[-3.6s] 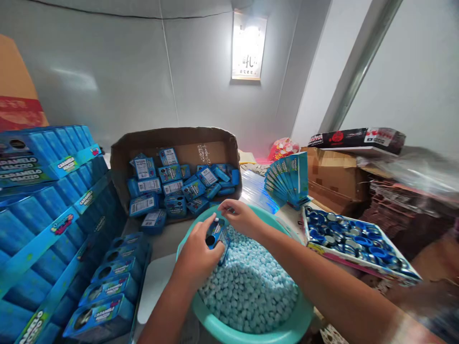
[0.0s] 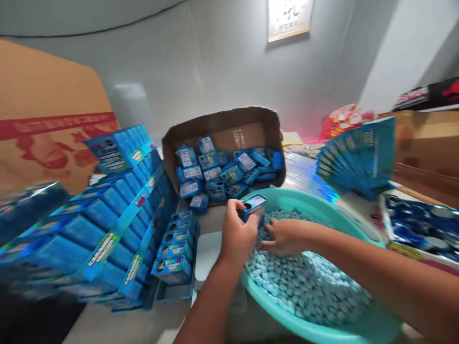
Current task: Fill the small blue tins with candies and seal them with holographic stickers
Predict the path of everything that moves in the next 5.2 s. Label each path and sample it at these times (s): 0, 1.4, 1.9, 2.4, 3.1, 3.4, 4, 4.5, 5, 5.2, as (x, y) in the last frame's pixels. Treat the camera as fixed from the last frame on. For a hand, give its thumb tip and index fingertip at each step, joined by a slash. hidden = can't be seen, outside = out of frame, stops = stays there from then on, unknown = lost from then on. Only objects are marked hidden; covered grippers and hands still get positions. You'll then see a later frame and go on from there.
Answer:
small blue candy tin: (254, 210) (251, 208) (270, 226) (268, 224) stops
left hand: (251, 214)/(244, 209) (258, 217)/(239, 204) (287, 245)/(266, 219) (280, 233)/(275, 216) (276, 229)/(273, 215) (277, 228)/(272, 215) (276, 227)/(273, 214) (274, 228)/(273, 214) (272, 226)/(271, 210) (270, 225)/(271, 214)

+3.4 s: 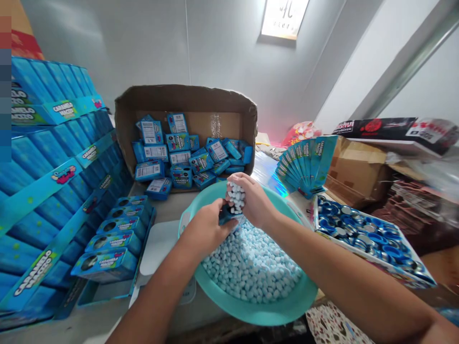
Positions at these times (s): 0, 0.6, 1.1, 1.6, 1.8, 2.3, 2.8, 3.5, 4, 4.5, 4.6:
left hand: (237, 220)/(234, 207) (236, 220)/(235, 206) (235, 220)/(236, 206) (232, 218)/(234, 202) (231, 217)/(233, 206) (230, 216)/(228, 203) (230, 215)/(224, 201) (229, 217)/(226, 205) (230, 217)/(226, 204) (230, 217)/(225, 200) (230, 218)/(225, 199)
right hand: (231, 178)/(231, 182) (237, 171)/(238, 188) (240, 166)/(232, 184) (230, 175)/(227, 186) (230, 176)/(227, 186) (233, 174)/(226, 193) (231, 176)/(221, 205) (220, 194)/(210, 200) (223, 192)/(216, 203) (230, 181)/(227, 196) (232, 187)/(237, 199)

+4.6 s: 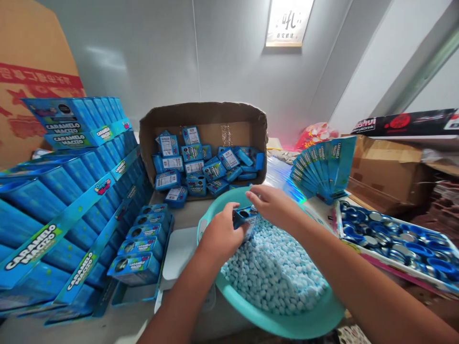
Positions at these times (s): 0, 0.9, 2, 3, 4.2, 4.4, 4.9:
small blue candy tin: (245, 219) (243, 221) (242, 221) (236, 210) (250, 224) stops
left hand: (246, 223)/(240, 205) (247, 223)/(242, 208) (247, 222)/(243, 208) (233, 213)/(231, 208) (255, 227)/(255, 212) stops
right hand: (246, 193)/(251, 204) (240, 193)/(240, 206) unknown

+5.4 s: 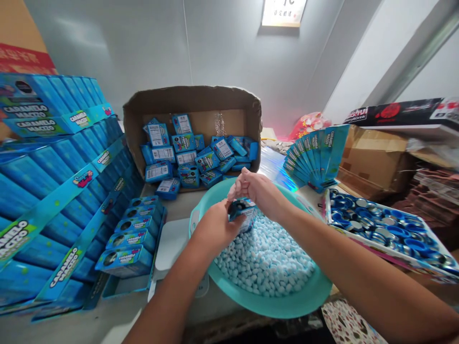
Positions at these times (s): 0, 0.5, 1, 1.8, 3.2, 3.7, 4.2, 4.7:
small blue candy tin: (242, 213) (242, 214) (241, 215) (243, 214) (176, 231) stops
left hand: (246, 215)/(244, 201) (244, 215)/(243, 206) (245, 214)/(242, 209) (244, 218)/(242, 207) (176, 246)/(158, 229) (145, 245)/(151, 223) (86, 298)/(82, 282) (87, 285)/(94, 270)
right hand: (241, 167)/(239, 189) (241, 190)/(248, 198) (234, 195)/(238, 204) (231, 191)/(231, 194) unknown

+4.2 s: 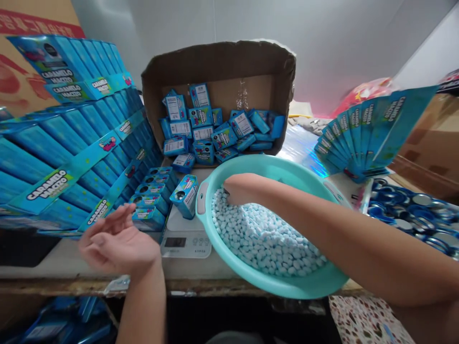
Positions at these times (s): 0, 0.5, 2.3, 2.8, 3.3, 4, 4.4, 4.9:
small blue candy tin: (185, 196) (185, 196) (178, 180) (184, 194) stops
left hand: (103, 234)/(102, 222) (106, 225)/(112, 216) (185, 191)/(171, 172) (185, 196)/(178, 195) (117, 209)/(94, 211) (135, 221)/(126, 229) (262, 234)/(259, 234) (270, 238)/(271, 241)

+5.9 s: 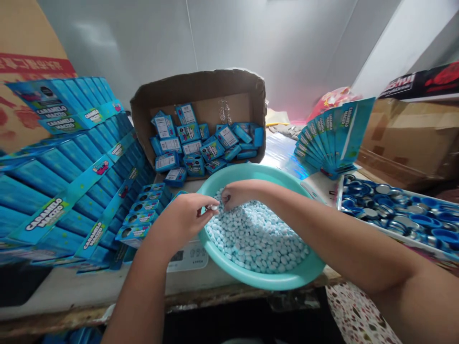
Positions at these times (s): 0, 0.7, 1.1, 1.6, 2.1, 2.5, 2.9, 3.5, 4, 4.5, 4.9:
small blue candy tin: (179, 196) (179, 196) (179, 196) (179, 196) (179, 196) (179, 196) (179, 196) (179, 196) (179, 196) (179, 196) (176, 210)
left hand: (216, 210)/(219, 207) (174, 211)/(174, 211) (173, 211)/(174, 205) (180, 197)/(176, 193) (182, 193)/(184, 192) (170, 206)/(175, 205) (178, 206)/(177, 205) (178, 208)/(174, 200) (162, 206)/(162, 193) (145, 212)/(142, 207) (181, 217)/(170, 207)

